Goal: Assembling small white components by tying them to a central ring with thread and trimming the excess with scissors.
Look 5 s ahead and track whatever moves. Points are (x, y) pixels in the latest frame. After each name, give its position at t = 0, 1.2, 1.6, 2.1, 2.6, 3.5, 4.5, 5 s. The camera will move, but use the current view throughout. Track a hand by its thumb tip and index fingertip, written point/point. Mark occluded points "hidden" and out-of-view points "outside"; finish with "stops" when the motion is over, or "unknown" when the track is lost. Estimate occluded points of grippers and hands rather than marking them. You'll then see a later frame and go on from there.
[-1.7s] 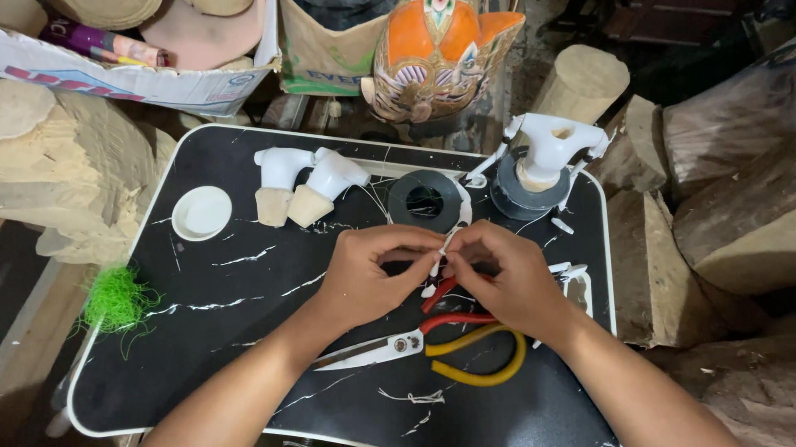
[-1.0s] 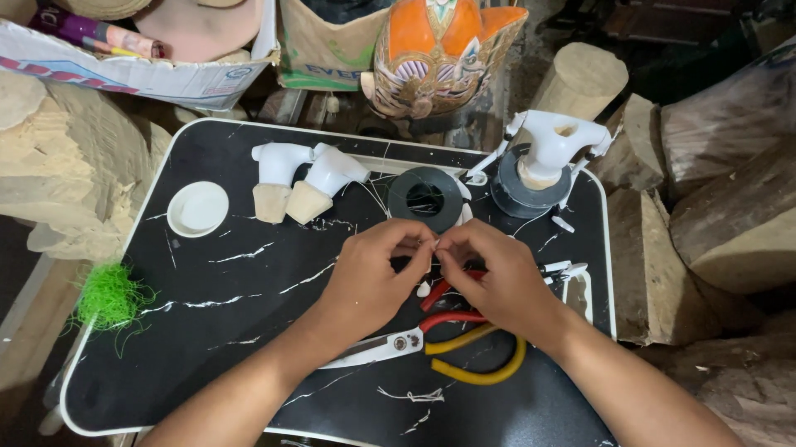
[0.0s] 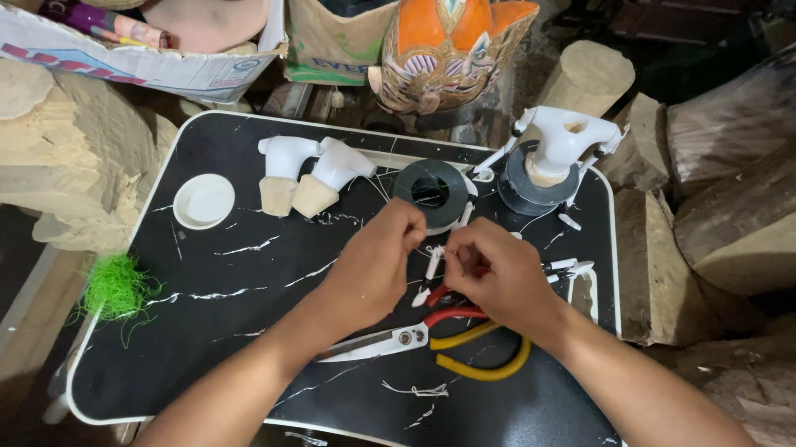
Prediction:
small white jointed puppet arm: (433, 264) (426, 268) (424, 271) (422, 270) (421, 279) (416, 283) (423, 278) (426, 273)
left hand: (413, 232)/(415, 239) (423, 252)/(439, 244) (428, 254)/(437, 248) (424, 244)/(430, 247) (435, 265)/(436, 251) (431, 259)/(434, 251) (434, 253)/(437, 246) (430, 248)/(435, 246)
right hand: (442, 254)/(447, 249) (440, 259)/(440, 252) (440, 264)/(438, 253) (436, 264)/(434, 256) (437, 260)/(436, 250) (431, 279)/(439, 262) (431, 274)/(434, 259) (435, 266)/(436, 258)

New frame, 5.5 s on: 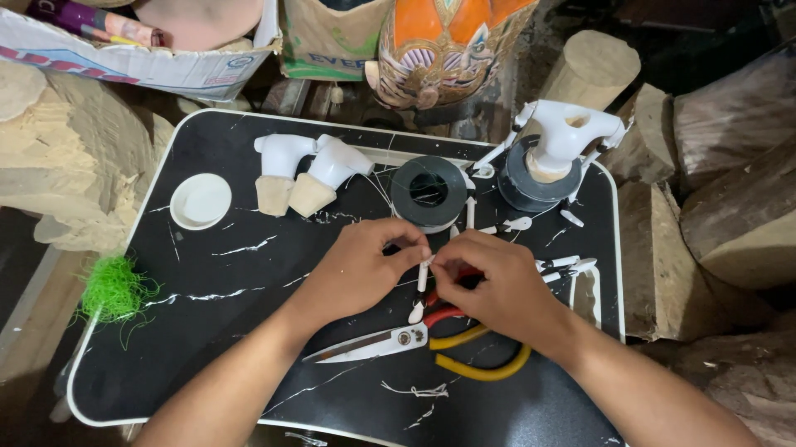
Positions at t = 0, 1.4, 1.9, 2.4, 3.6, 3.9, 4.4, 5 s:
small white jointed puppet arm: (423, 276) (427, 268) (479, 207) (512, 191) (517, 224) (519, 227) hidden hidden
white puppet torso with wooden base: (328, 173) (328, 173) (328, 173) (328, 173) (328, 173) (344, 161) (381, 173) (406, 205)
left hand: (426, 247)/(432, 247) (433, 243)/(435, 244) (362, 197)/(379, 201) (379, 200)/(393, 196) (352, 197)/(335, 139) (345, 183)/(337, 133) (383, 186)/(377, 153) (406, 212)/(414, 172)
right hand: (431, 270)/(434, 267) (437, 279)/(438, 243) (482, 218)/(504, 199) (497, 197)/(527, 190) (498, 206)/(508, 204) (498, 209)/(506, 210) (465, 230)/(476, 213) (456, 230)/(463, 209)

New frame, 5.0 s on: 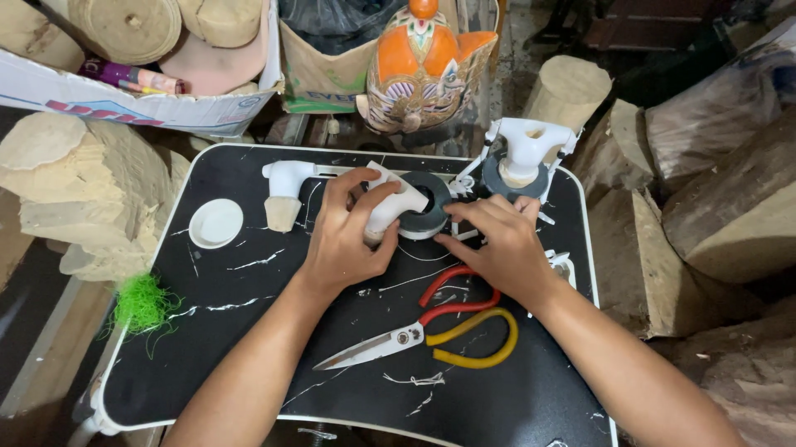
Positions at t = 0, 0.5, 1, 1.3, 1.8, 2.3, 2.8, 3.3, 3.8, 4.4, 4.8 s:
white puppet torso with wooden base: (391, 202) (383, 201) (376, 198) (377, 199) (385, 197) (402, 196) (408, 185) stops
dark grey thread spool: (422, 205) (420, 205) (423, 203) (417, 210) (406, 224) (408, 223) (412, 218) (410, 210) stops
left hand: (395, 217)/(399, 181) (398, 215)/(383, 190) (408, 210)/(356, 202) (410, 208)/(355, 203) (415, 210)/(364, 202) (409, 212)/(401, 190) (421, 202)/(408, 159) (422, 216)/(384, 156) (451, 254)/(448, 227) (444, 251)/(454, 237) (427, 242)/(434, 231)
right hand: (440, 231)/(444, 212) (441, 224)/(435, 223) (449, 216)/(439, 214) (436, 235)/(429, 229) (429, 246)/(420, 242) (438, 233)/(429, 230) (441, 227)/(433, 223) (451, 213)/(444, 210) (458, 250)/(457, 244) (486, 230)/(480, 224) (495, 215)/(494, 213)

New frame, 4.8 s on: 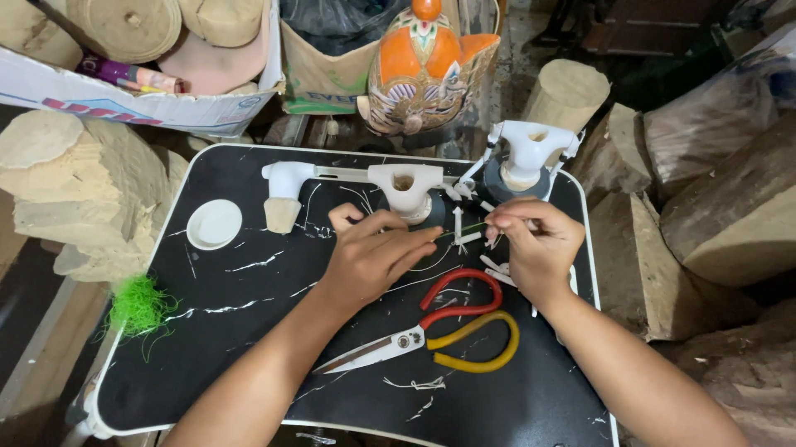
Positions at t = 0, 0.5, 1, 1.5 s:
thin green thread strand: (465, 230) (465, 228) (449, 253) (443, 238)
left hand: (429, 245)/(436, 234) (428, 242)/(433, 235) (452, 270)/(450, 249) (432, 245)/(436, 244)
right hand: (497, 218)/(496, 216) (505, 216)/(503, 212) (447, 270)/(456, 261) (442, 265)/(448, 234)

